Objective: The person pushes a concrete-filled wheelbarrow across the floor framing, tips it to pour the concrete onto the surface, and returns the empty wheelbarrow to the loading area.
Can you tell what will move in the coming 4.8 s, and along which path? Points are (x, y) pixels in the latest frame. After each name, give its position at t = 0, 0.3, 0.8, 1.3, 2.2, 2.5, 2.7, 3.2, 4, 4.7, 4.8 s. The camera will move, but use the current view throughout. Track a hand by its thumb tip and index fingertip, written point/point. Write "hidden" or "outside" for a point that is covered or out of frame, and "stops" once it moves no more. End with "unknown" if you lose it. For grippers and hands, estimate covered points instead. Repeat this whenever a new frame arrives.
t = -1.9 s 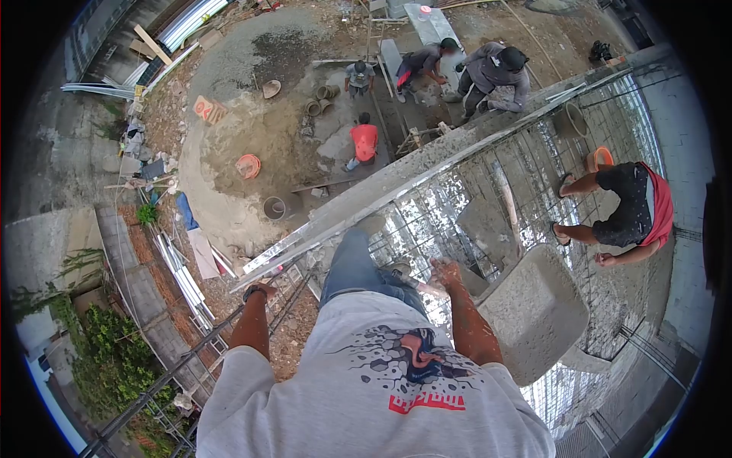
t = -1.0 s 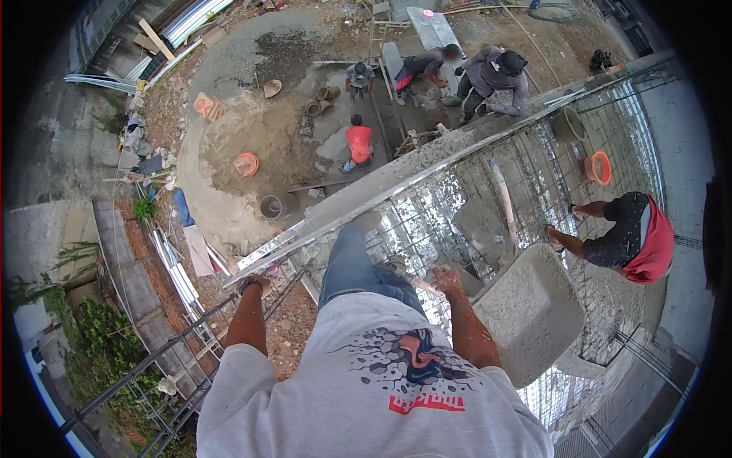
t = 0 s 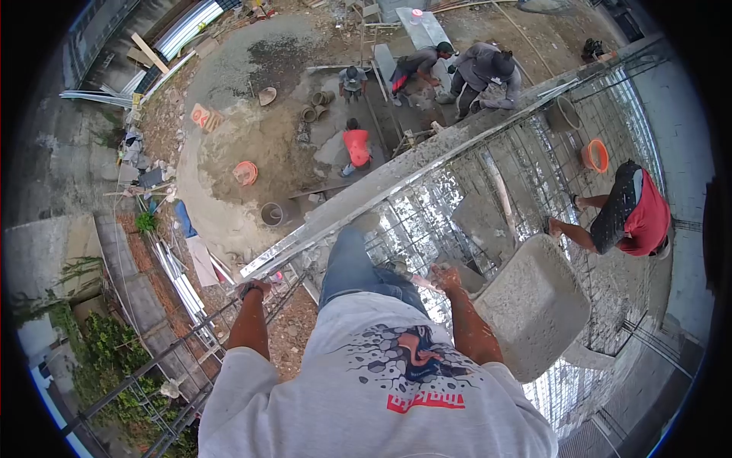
concrete-coated wheelbarrow: (532, 307) (532, 308) (546, 310) (543, 317) stops
left hand: (268, 285)/(255, 284) (269, 286)/(259, 286) (272, 279)/(263, 277) (346, 185)/(341, 187) (357, 188)/(352, 188) (357, 193)/(352, 192) (352, 195)/(349, 193) (360, 198)/(358, 190) stops
right hand: (428, 269)/(434, 273) (427, 268)/(434, 269) (424, 262)/(428, 267) (429, 267)/(428, 275) (433, 280)/(428, 290) (434, 290)/(428, 298) (430, 295)/(426, 302) (430, 289)/(428, 296) (426, 282)/(419, 288) stops

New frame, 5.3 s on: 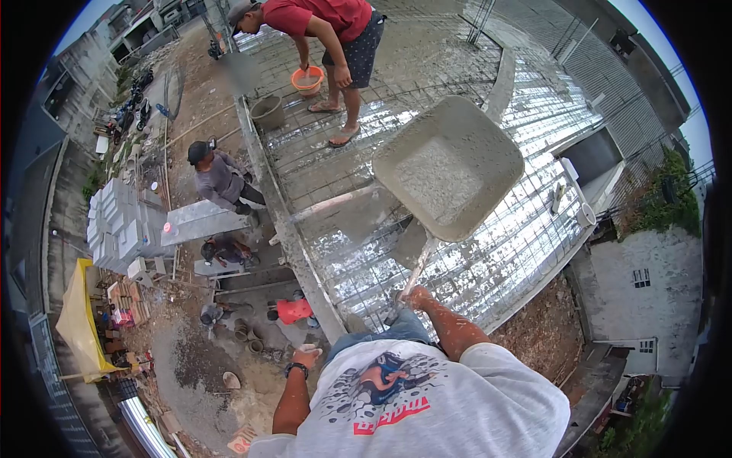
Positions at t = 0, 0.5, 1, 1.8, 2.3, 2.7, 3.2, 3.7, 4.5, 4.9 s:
concrete-coated wheelbarrow: (447, 169) (443, 169) (441, 170) (439, 172) (441, 171) (441, 172) (434, 175) (435, 176) (420, 183) (421, 183)
left hand: (321, 351)/(314, 347) (323, 354)/(316, 350) (322, 350)/(317, 351) (324, 354)/(318, 354) (323, 353)/(318, 353) (325, 352)/(321, 352) (331, 353)/(326, 354) (327, 350)/(323, 351) (331, 354)/(327, 355) (330, 356)/(329, 358)
right hand: (399, 299)/(409, 304) (396, 300)/(403, 304) (395, 298)/(405, 302) (396, 299)/(404, 302) (398, 300)/(407, 293) (403, 301)/(406, 296) (396, 292)/(401, 294) stops

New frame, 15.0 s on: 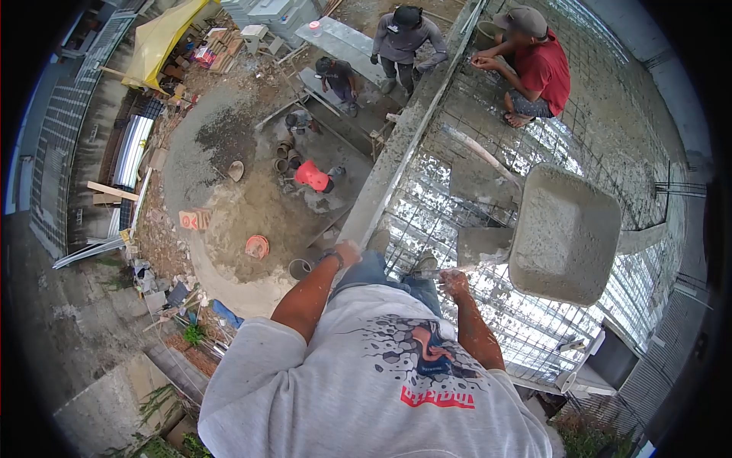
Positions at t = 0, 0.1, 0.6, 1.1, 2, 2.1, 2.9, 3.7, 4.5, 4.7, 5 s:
left hand: (361, 259)/(355, 251) (361, 261)/(355, 252) (361, 264)/(356, 252) (360, 260)/(355, 252) (357, 260)/(352, 251) (356, 260)/(352, 251) (354, 252)/(348, 241) (352, 241)/(345, 235) (372, 244)/(365, 237) (387, 245)/(381, 239) (419, 250)/(411, 244)
right hand: (441, 272)/(441, 275) (441, 271)/(441, 274) (440, 273)/(441, 279) (436, 273)/(438, 277) (434, 271)/(437, 275) (434, 271)/(437, 274) (430, 266)/(432, 271) (439, 264)/(438, 269) (436, 270)/(444, 278) (444, 267)/(447, 274) (454, 262)/(453, 267)

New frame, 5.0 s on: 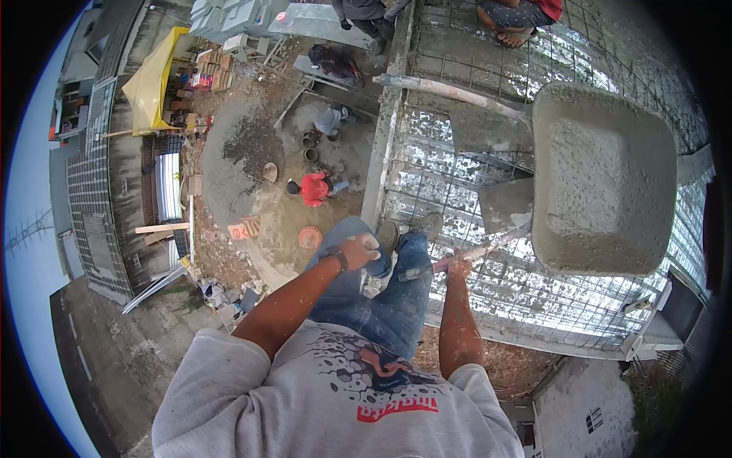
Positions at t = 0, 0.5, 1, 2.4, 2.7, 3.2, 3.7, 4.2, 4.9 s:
concrete-coated wheelbarrow: (602, 180) (590, 190) (560, 192) (483, 189) (482, 192) (484, 193) (496, 190) (524, 189) (561, 205)
left hand: (379, 255)/(373, 247) (392, 231)/(390, 223) (372, 188)/(373, 179) (318, 210)/(317, 205) (313, 214)/(312, 209) (305, 219)/(303, 215) (304, 218)/(302, 212) (308, 217)/(307, 212) (336, 187)/(336, 180)
right hand: (455, 247)/(458, 252) (463, 246)/(461, 248) (462, 248)/(459, 251) (424, 257)/(417, 262) (424, 255)/(418, 263) (423, 255)/(418, 263) (427, 257)/(421, 265) (424, 258)/(422, 267) (417, 265)/(417, 269)

